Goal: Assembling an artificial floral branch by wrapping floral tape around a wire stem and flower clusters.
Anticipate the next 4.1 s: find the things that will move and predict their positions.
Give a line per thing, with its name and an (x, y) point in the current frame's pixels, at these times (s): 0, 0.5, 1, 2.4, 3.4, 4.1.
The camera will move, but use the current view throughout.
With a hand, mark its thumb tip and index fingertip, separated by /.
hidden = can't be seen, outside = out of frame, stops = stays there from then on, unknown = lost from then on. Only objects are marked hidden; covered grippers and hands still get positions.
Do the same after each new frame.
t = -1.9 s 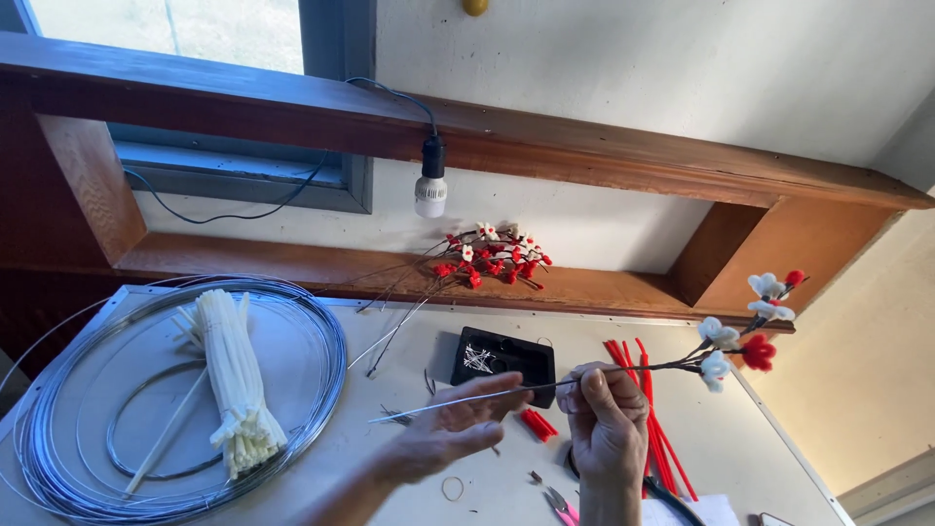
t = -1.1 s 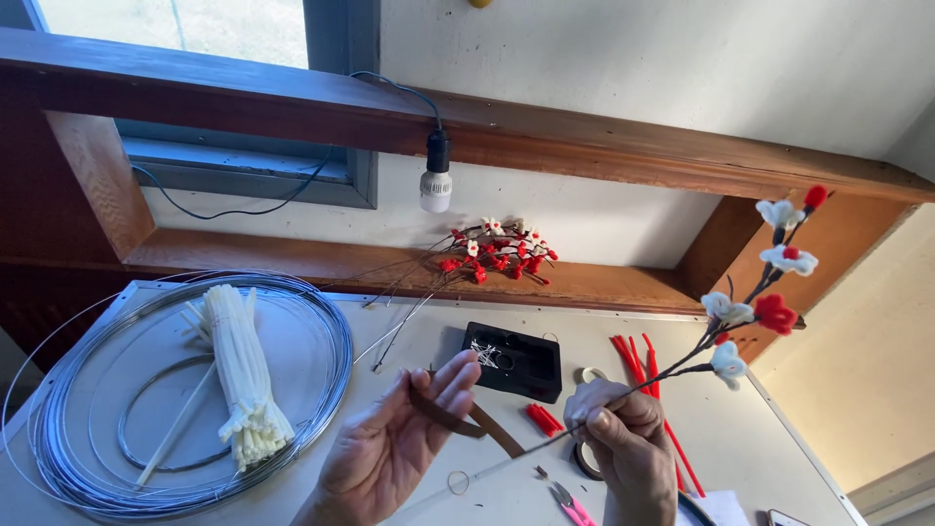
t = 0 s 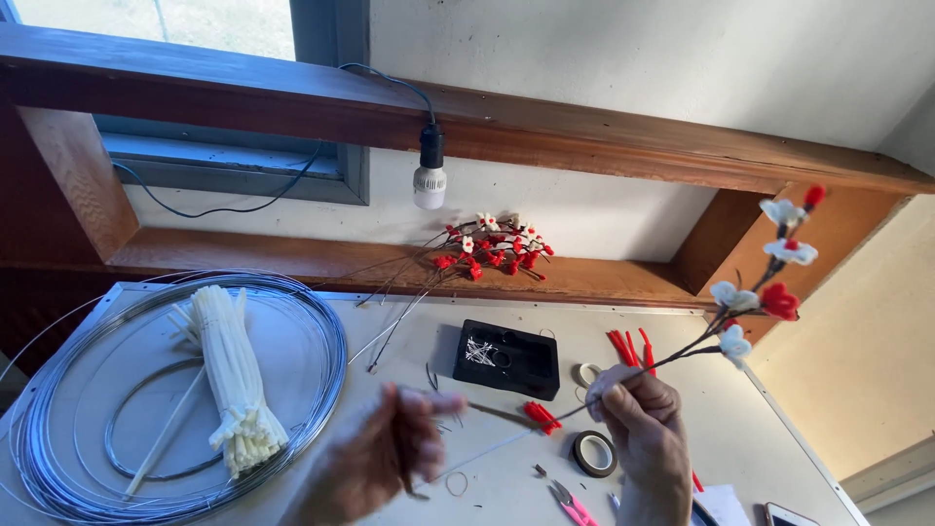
wire branch with red and white flowers: (676, 355) (679, 361) (655, 361) (664, 367) (662, 372) (654, 372)
strip of brown floral tape: (475, 408) (534, 431) (460, 406) (518, 411) (498, 413) (478, 400)
left hand: (397, 391)/(433, 416) (514, 467)/(544, 463) (379, 368)/(395, 375) (504, 460)/(511, 431) (485, 438)/(495, 394) (421, 380)/(430, 337)
right hand: (608, 389)/(597, 394) (622, 366)/(611, 369) (598, 406)/(588, 408) (623, 373)/(610, 374) (623, 389)/(611, 393) (614, 400)/(604, 405)

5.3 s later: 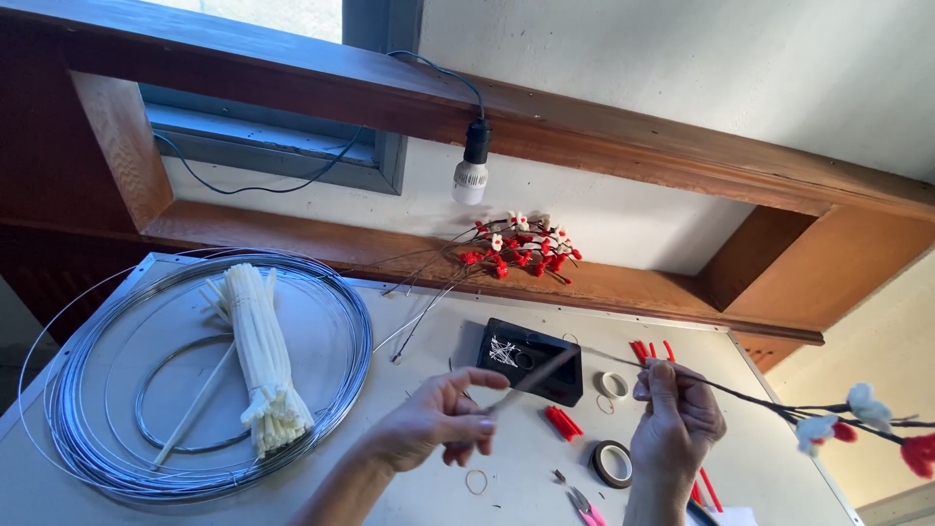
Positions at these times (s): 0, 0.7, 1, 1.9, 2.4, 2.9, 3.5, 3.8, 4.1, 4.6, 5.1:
wire branch with red and white flowers: (726, 390) (717, 398) (724, 399) (720, 396) (724, 425) (721, 441) (742, 427) (734, 405) (714, 429) (716, 474) (737, 447)
strip of brown floral tape: (526, 383) (543, 419) hidden hidden (514, 480) (539, 459) (531, 447) (491, 424) (491, 401) (500, 445) (521, 442)
left hand: (492, 428)/(503, 387) (522, 405)/(521, 381) (555, 404)/(555, 388) (566, 400)/(564, 385) (563, 446)/(581, 439) (540, 471)/(540, 484) (528, 473)/(563, 479) (485, 420)/(502, 458) (430, 363)/(473, 370) (456, 377)/(482, 399) (474, 395)/(502, 405)
right hand: (661, 365)/(654, 364) (639, 400)/(634, 387) (623, 395)/(614, 384) (612, 388)/(605, 380) (629, 432)/(619, 427) (642, 456)/(626, 452) (666, 430)/(651, 427) (650, 404)/(643, 405) (639, 436)/(624, 435) (646, 495)/(623, 487) (699, 466)/(672, 467)

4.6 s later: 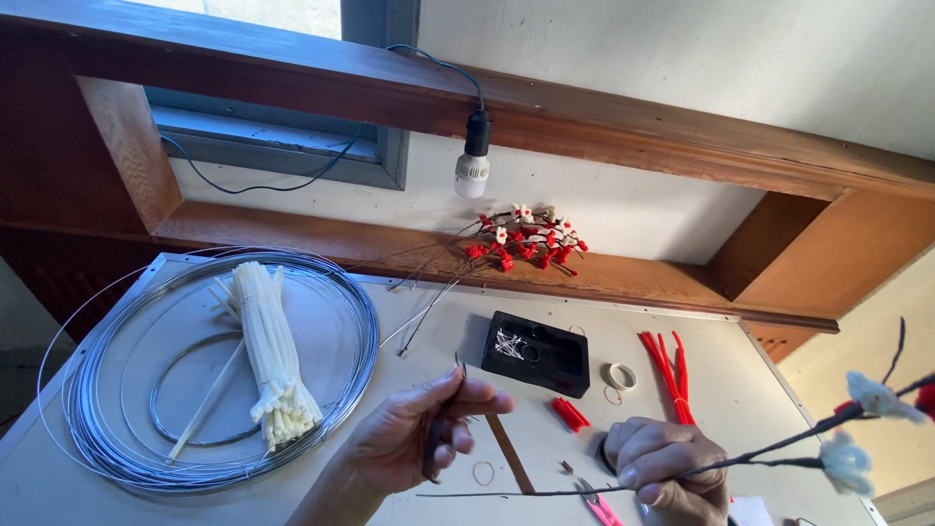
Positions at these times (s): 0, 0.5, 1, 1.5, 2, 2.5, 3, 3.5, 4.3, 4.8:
wire branch with red and white flowers: (716, 466) (739, 439) (745, 391) (717, 419) (741, 391) (728, 402) (750, 391) (733, 388) (714, 399) (725, 382)
strip of brown floral tape: (501, 438) (522, 436) (507, 409) (507, 412) (524, 408) (515, 395) (518, 399) (534, 413) (501, 401) (516, 393)
left hand: (456, 371)/(482, 394) (474, 389)/(503, 399) (465, 430)/(461, 444) (451, 358)/(449, 384) (500, 436)/(504, 403) (463, 393)/(479, 341) (475, 418)/(494, 381) (513, 437)/(519, 405) (462, 384)/(467, 343) (494, 415)/(498, 381)
right hand: (645, 488)/(623, 480) (699, 458)/(673, 459) (680, 390)/(681, 378) (668, 435)/(646, 441) (685, 378)/(678, 374) (694, 415)/(673, 422) (693, 384)/(690, 378) (695, 385)/(677, 387) (666, 415)/(647, 421) (662, 374)/(658, 367)

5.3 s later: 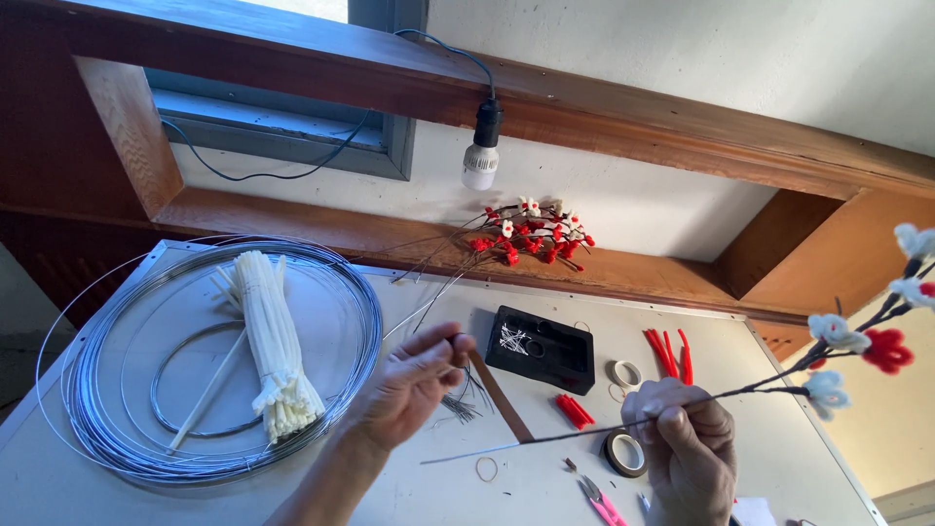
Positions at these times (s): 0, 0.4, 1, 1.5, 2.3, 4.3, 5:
wire branch with red and white flowers: (719, 396) (737, 386) (736, 388) (740, 387) (768, 414) (803, 496) (775, 420)
strip of brown floral tape: (497, 394) (529, 393) (522, 392) (511, 394) (523, 405) hidden (523, 411)
left hand: (446, 354)/(453, 331) (520, 430)/(524, 400) (495, 415)/(507, 372) (493, 423)/(486, 392) (506, 454)/(511, 426) (556, 516)/outside (510, 438)/(516, 462)
right hand: (670, 409)/(655, 412) (682, 374)/(677, 370) (694, 393)/(677, 397) (681, 378)/(675, 373) (704, 403)/(687, 401) (740, 516)/(717, 517) (687, 398)/(676, 395)

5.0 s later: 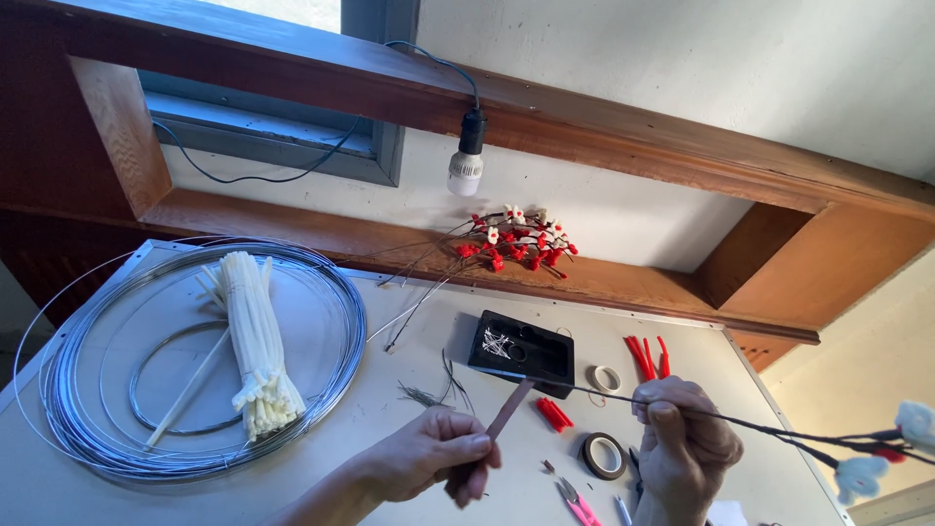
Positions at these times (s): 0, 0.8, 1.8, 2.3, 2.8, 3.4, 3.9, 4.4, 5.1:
wire branch with red and white flowers: (741, 422) (717, 423) (741, 419) (727, 405) (732, 408) (726, 411) (739, 412) (745, 406) (701, 407)
strip of brown floral tape: (504, 415) (516, 440) (458, 404) (521, 420) (503, 407) (502, 431) (517, 439) (519, 426) (470, 384)
left hand: (490, 441)/(496, 465) (502, 427)/(497, 445) (457, 411)/(464, 388) (501, 457)/(523, 407) (477, 432)/(485, 422) (505, 434)/(508, 417) (503, 461)/(524, 443) (498, 463)/(517, 469) (476, 398)/(485, 376)
right hand: (660, 401)/(649, 399) (676, 439)/(652, 443) (678, 416)/(669, 409) (689, 407)/(667, 407) (662, 401)/(652, 396) (680, 413)/(661, 416) (700, 413)/(679, 412) (698, 398)/(685, 396) (604, 413)/(599, 405)

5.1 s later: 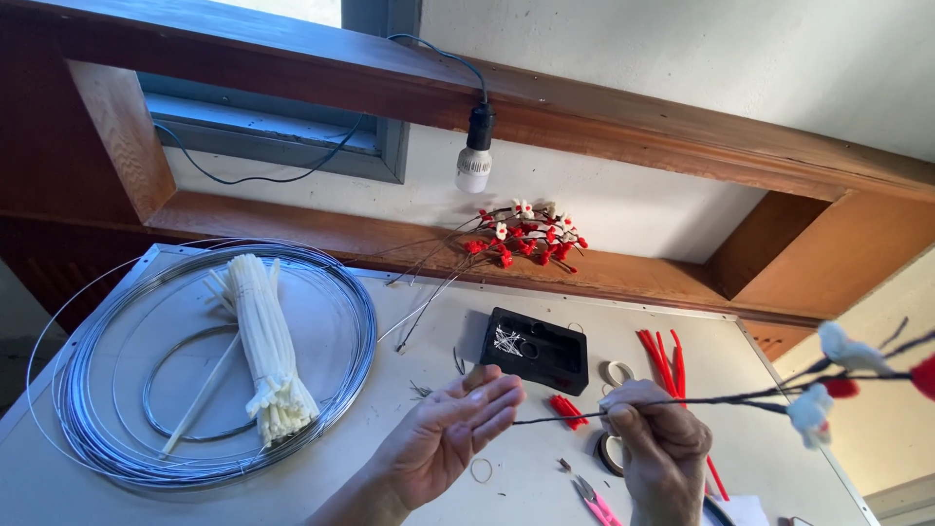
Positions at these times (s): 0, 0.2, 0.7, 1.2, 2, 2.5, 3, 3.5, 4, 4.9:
wire branch with red and white flowers: (716, 400) (707, 377) (718, 383) (763, 461) (699, 383) (701, 369) (682, 371) (695, 377) (694, 382) (702, 397)
strip of brown floral tape: (479, 380) (487, 406) (507, 478) (497, 476) (481, 473) (475, 444) (492, 427) (460, 460) (489, 434) (496, 443)
left hand: (486, 394)/(494, 372) (515, 442)/(521, 390) (535, 481)/(547, 447) outside (528, 470)/(529, 462) (511, 417)/(501, 359) (521, 427)/(519, 420) (490, 398)/(490, 350) (519, 440)/(518, 434) (526, 451)/(522, 448)
right hand: (616, 408)/(611, 399) (605, 397)/(600, 388) (632, 406)/(625, 398) (672, 503)/(642, 505) (598, 418)/(583, 413) (591, 392)/(584, 379) (560, 399)/(553, 395) (600, 396)/(598, 377) (597, 404)/(590, 389) (596, 416)/(580, 415)

